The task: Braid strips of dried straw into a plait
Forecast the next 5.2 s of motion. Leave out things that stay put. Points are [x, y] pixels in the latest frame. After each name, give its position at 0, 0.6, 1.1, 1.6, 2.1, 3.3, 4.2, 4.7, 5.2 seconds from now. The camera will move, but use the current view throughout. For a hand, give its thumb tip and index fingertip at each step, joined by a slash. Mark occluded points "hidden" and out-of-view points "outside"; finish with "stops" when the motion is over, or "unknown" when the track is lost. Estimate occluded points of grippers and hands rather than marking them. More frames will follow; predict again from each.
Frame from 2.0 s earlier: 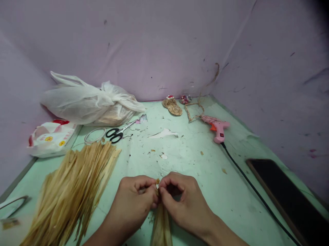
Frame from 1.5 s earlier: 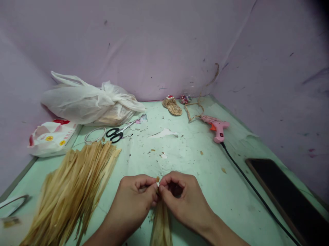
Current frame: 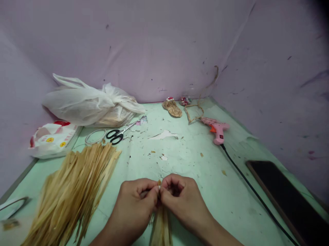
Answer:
bundle of dried straw strips tied at one end: [161, 221] [159, 220] [156, 222] [151, 219] [144, 224] [139, 234] [143, 223] [142, 223] [146, 222]
small white twist tie: [159, 187] [160, 185] [160, 184] [156, 180] [159, 187] [165, 186] [165, 181] [165, 183] [159, 180]
left hand: [160, 189]/[165, 199] [160, 183]/[161, 190] [163, 184]/[158, 194] [160, 181]/[155, 189] [160, 188]/[155, 192] [163, 201]/[158, 203] [160, 185]/[153, 187] [159, 186]/[153, 189] [157, 183]/[153, 187]
right hand: [162, 192]/[162, 196] [166, 190]/[165, 190] [168, 189]/[166, 189] [158, 182]/[156, 184] [162, 182]/[158, 185] [171, 176]/[167, 182] [174, 180]/[171, 185] [174, 180]/[173, 186] [172, 185]/[169, 180]

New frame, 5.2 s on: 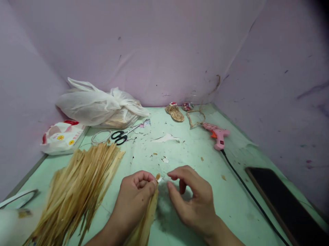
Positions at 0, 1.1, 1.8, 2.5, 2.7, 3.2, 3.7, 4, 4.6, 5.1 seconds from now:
bundle of dried straw strips tied at one end: [148, 217] [150, 218] [150, 214] [143, 208] [141, 208] [149, 212] [147, 212] [147, 213] [147, 214] [144, 213]
small white twist tie: [161, 180] [165, 182] [164, 182] [164, 179] [163, 179] [166, 181] [167, 177] [165, 179] [167, 182] [174, 178]
left hand: [159, 183]/[155, 186] [161, 184]/[157, 189] [160, 182]/[156, 187] [154, 178]/[152, 186] [152, 177]/[151, 185] [161, 182]/[157, 188] [160, 181]/[156, 189] [160, 182]/[156, 190] [161, 181]/[156, 188] [158, 179]/[154, 187]
right hand: [173, 185]/[170, 179] [171, 187]/[171, 189] [172, 188]/[165, 170] [168, 185]/[162, 175] [167, 183]/[162, 177] [161, 185]/[161, 182] [165, 186]/[164, 177] [165, 186]/[164, 180] [166, 184]/[163, 185] [174, 178]/[174, 179]

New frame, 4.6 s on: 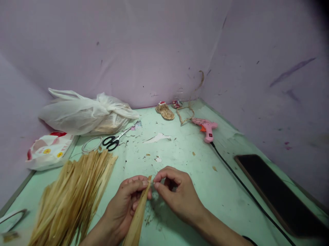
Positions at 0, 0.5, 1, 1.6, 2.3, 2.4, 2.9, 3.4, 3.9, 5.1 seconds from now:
bundle of dried straw strips tied at one end: [138, 217] [135, 216] [129, 217] [134, 218] [133, 226] [133, 228] [140, 224] [150, 197] [155, 183] [151, 185]
small white twist tie: [154, 182] [161, 177] [158, 166] stops
left hand: [151, 182]/[147, 189] [148, 180]/[145, 189] [142, 179]/[138, 185] [148, 182]/[145, 190] [150, 187]/[148, 191] [151, 190]/[149, 195] [152, 207]/[153, 219] [148, 194]/[153, 195] [149, 197]/[160, 184] [148, 195]/[153, 197]
right hand: [157, 184]/[154, 185] [165, 177]/[165, 178] [173, 162]/[177, 145] [154, 182]/[151, 179] [162, 187]/[157, 191] [161, 187]/[157, 192] [155, 197]/[157, 206] [149, 185]/[154, 192] [152, 180]/[154, 186] [148, 186]/[150, 187]

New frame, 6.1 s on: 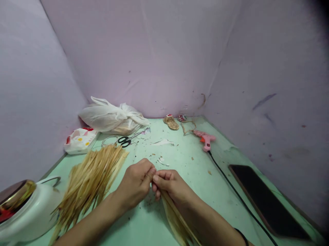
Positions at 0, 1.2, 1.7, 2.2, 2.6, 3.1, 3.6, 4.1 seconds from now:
bundle of dried straw strips tied at one end: [175, 215] [167, 207] [179, 180] [151, 197] [157, 181] [158, 178] [155, 184] [155, 176]
right hand: [150, 176]/[153, 186] [164, 163]/[159, 162] [183, 148]/[180, 147] [155, 176]/[153, 164] [159, 164]/[160, 155] [159, 168]/[159, 159] [158, 168]/[158, 161] [164, 164]/[164, 156]

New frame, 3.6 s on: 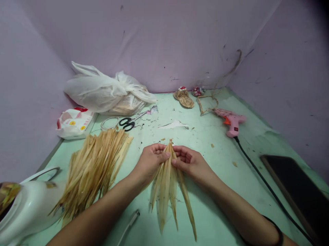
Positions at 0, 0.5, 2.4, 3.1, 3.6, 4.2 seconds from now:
bundle of dried straw strips tied at one end: [167, 182] [166, 171] [161, 179] [174, 179] [176, 181] [176, 184]
left hand: [174, 154]/[170, 151] [166, 147]/[162, 144] [164, 142]/[166, 141] [180, 158]/[176, 158] [180, 158]/[177, 159] [182, 164]/[179, 161]
right hand: [171, 161]/[168, 151] [178, 156]/[177, 145] [152, 130]/[147, 128] [181, 159]/[175, 155] [181, 157]/[178, 155] [178, 161]/[176, 159]

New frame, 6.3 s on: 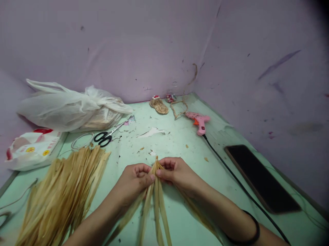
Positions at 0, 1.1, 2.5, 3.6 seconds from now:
bundle of dried straw strips tied at one end: [155, 197] [164, 196] [169, 192] [148, 198]
left hand: [161, 176]/[155, 177] [163, 192]/[166, 176] [158, 175]/[161, 186] [152, 164]/[151, 172]
right hand: [154, 173]/[155, 172] [154, 170]/[155, 168] [156, 185]/[157, 178] [149, 200]/[136, 178]

